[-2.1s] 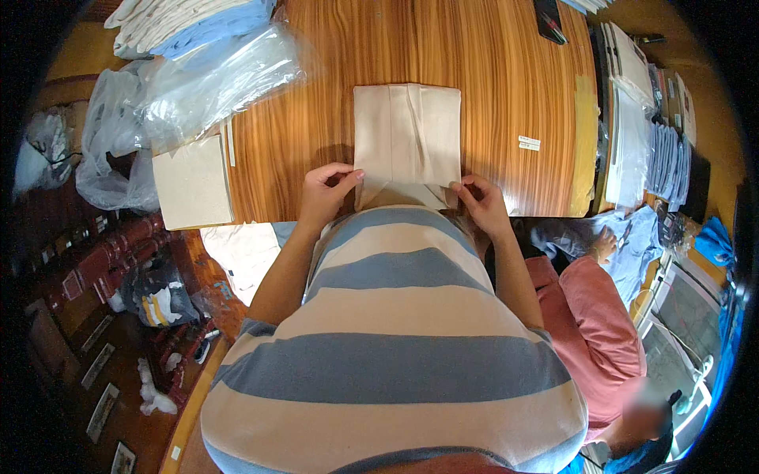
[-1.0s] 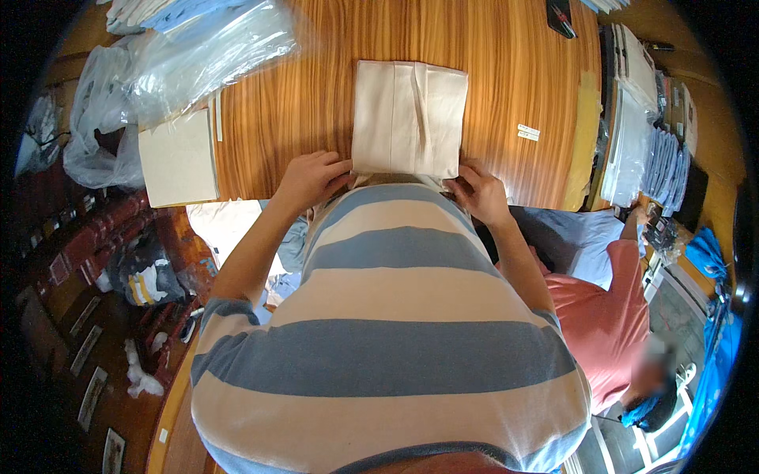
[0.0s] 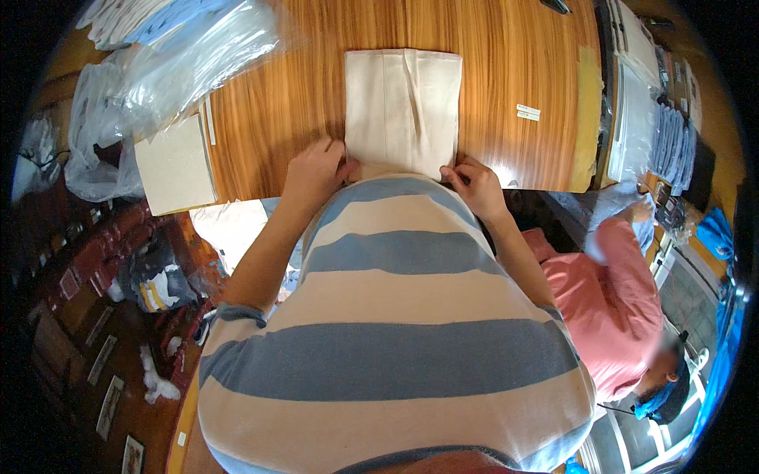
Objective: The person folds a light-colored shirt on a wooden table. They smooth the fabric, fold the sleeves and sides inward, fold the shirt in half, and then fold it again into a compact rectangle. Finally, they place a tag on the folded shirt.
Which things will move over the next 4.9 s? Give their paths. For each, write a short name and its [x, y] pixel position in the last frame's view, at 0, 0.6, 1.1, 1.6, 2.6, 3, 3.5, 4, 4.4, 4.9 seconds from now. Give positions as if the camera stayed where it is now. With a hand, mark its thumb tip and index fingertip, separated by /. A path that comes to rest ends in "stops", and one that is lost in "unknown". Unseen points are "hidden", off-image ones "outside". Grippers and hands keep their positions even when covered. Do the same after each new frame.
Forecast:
cream henley shirt: [403, 114] [400, 115] [403, 110] [408, 112] [391, 136] [393, 154] [386, 130] [390, 123] [393, 127] [397, 126]
navy hang tag: hidden hidden hidden hidden hidden hidden [411, 147] [401, 139] [413, 123] [402, 123]
left hand: [361, 167]/[344, 161] [420, 168]/[409, 102] [418, 172]/[401, 102] [418, 166]/[402, 98] [353, 193]/[372, 171] [346, 171]/[368, 147] [334, 108]/[344, 110] [375, 96]/[358, 63] [375, 74]/[357, 55] [356, 63]/[346, 60]
right hand: [444, 172]/[455, 178] [414, 64]/[416, 59] [434, 61]/[437, 56] [419, 48]/[427, 42] [443, 180]/[429, 154] [462, 166]/[460, 152] [391, 57]/[409, 58] [399, 152]/[423, 127] [424, 123]/[430, 122] [424, 129]/[437, 133]

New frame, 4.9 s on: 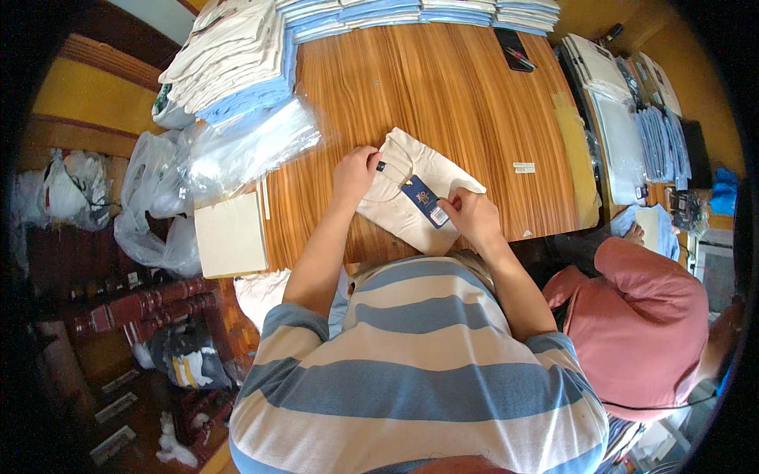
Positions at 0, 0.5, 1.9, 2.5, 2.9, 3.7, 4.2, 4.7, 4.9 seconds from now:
cream henley shirt: [417, 192] [413, 194] [182, 83] stops
cream henley shirt: [261, 294] [261, 294] [261, 294] [261, 294] [277, 328] outside [288, 468] [266, 444] [351, 426]
left hand: [382, 152]/[374, 151] [377, 169]/[365, 168] [146, 115]/[145, 118] [407, 341]/[410, 348] [416, 373]/[421, 375] outside [366, 473]/[364, 470] [250, 472]/[246, 472] [167, 401]/[167, 402]
right hand: [442, 200]/[454, 204] [460, 219]/[460, 214] [350, 79]/[357, 83] [317, 278]/[318, 281] [285, 252]/[287, 244] [273, 370]/[272, 368] [308, 359]/[305, 356] [465, 369]/[476, 350] [579, 357]/[589, 336]

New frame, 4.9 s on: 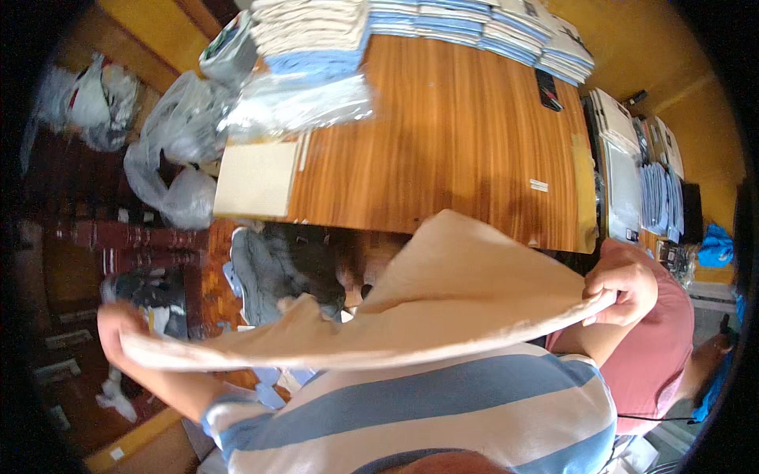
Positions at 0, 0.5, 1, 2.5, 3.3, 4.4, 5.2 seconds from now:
cream henley shirt: [415, 302] [472, 154] [467, 176] [465, 173] [465, 170] stops
small thread snips: [549, 95] [549, 95] [549, 95] [549, 95] [549, 95] [476, 169] [454, 171]
left hand: [135, 321]/[133, 322] [404, 108]/[405, 85] [391, 175]/[393, 158] [384, 200]/[380, 168] [442, 195]/[437, 191] [436, 173]/[431, 170] [439, 173]/[434, 169]
right hand: [586, 324]/[594, 304] [536, 144]/[548, 128] [522, 200]/[537, 183] [501, 184]/[505, 158] [537, 119]/[547, 111] [466, 177]/[469, 172] [448, 178]/[451, 175]

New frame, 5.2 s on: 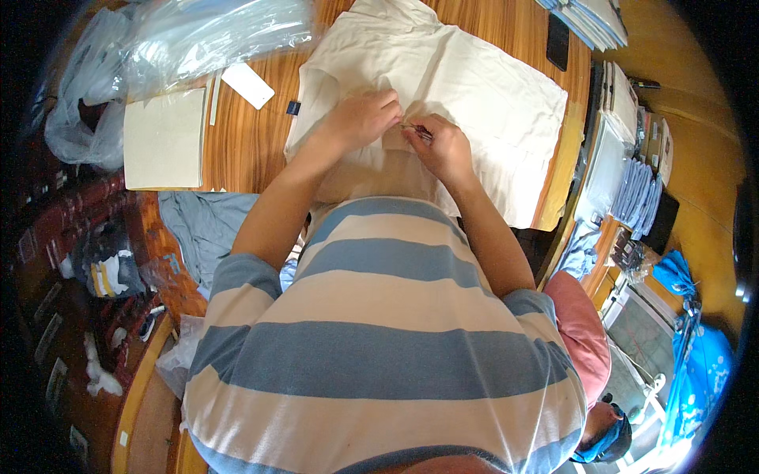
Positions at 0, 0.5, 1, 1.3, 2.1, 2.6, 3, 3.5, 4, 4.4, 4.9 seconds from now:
cream henley shirt: [427, 113] [422, 119] [419, 125] [419, 125] [425, 126] [423, 124] [421, 125] [420, 124] [425, 129] stops
small thread snips: [419, 130] [411, 124] [486, 110] [563, 127] [420, 128] [391, 128] [394, 126] [392, 126] [458, 134] [449, 140] [435, 138]
left hand: [398, 121]/[393, 115] [392, 131]/[388, 125] [310, 189]/[306, 188] [198, 249]/[191, 252] [361, 124]/[360, 115] [363, 121]/[363, 113] [363, 120]/[362, 115] [360, 119]/[358, 112] [343, 159]/[342, 149] [389, 137]/[392, 129] [393, 129]/[391, 123]
right hand: [408, 131]/[413, 126] [405, 129]/[410, 120] [468, 102]/[479, 93] [552, 120]/[563, 119] [410, 136]/[415, 121] [382, 133]/[389, 126] [381, 131]/[386, 125] [381, 132]/[386, 126] [443, 132]/[449, 123] [434, 141]/[439, 131] [421, 142]/[426, 129]

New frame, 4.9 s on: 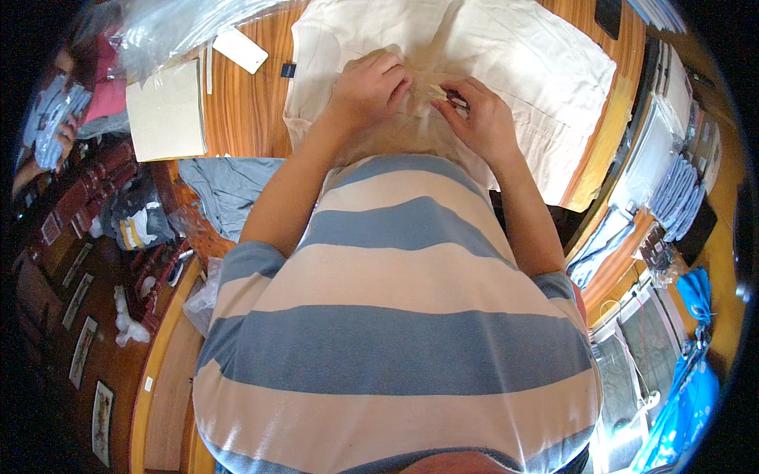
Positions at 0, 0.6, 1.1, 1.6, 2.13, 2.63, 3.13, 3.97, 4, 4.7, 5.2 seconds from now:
cream henley shirt: [448, 85] [449, 83] [447, 84] [450, 85] [449, 87] [450, 81] [450, 81] [439, 76] [438, 74] [441, 59] [461, 68]
small thread snips: [452, 100] [460, 103] [441, 97] [443, 89] [443, 88] [463, 89] [616, 87] [613, 13] stops
left hand: [405, 85]/[403, 79] [408, 88]/[407, 82] [408, 87]/[407, 79] [409, 87]/[409, 76] [407, 87]/[409, 77] [372, 80]/[374, 69] [254, 175]/[242, 176] outside outside [333, 94]/[326, 57] [349, 121]/[329, 73]
right hand: [436, 102]/[444, 87] [442, 102]/[452, 90] [424, 93]/[430, 88] [428, 90]/[430, 88] [427, 91]/[429, 91] [446, 91]/[449, 87] [602, 76]/[611, 77] [574, 43]/[600, 38] [575, 40]/[600, 35] [533, 105]/[553, 90] [491, 89]/[503, 75]

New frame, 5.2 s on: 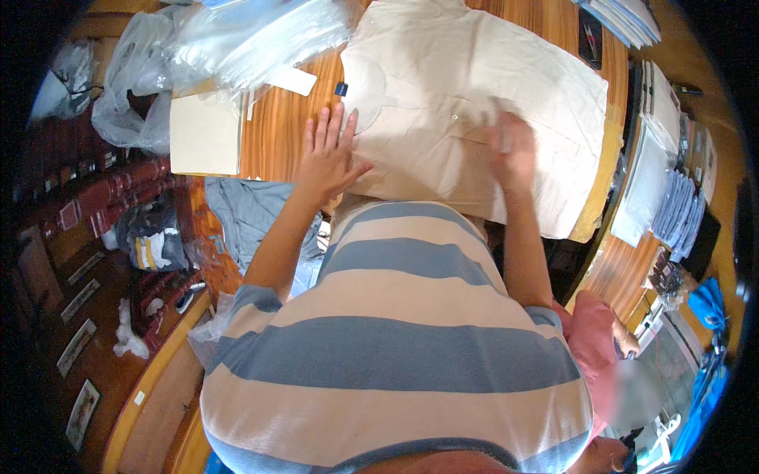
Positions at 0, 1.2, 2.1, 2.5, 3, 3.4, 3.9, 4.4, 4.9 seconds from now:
left hand: [370, 158]/[355, 114] [385, 94]/[400, 81] [388, 105]/[392, 100] [389, 109]/[392, 100] [379, 107]/[383, 98] [381, 109]/[384, 99] [378, 111]/[377, 102] stops
right hand: [493, 129]/[502, 116] [404, 126]/[405, 112] [399, 112]/[407, 106] [415, 111]/[424, 100] [567, 139]/[582, 126] unknown

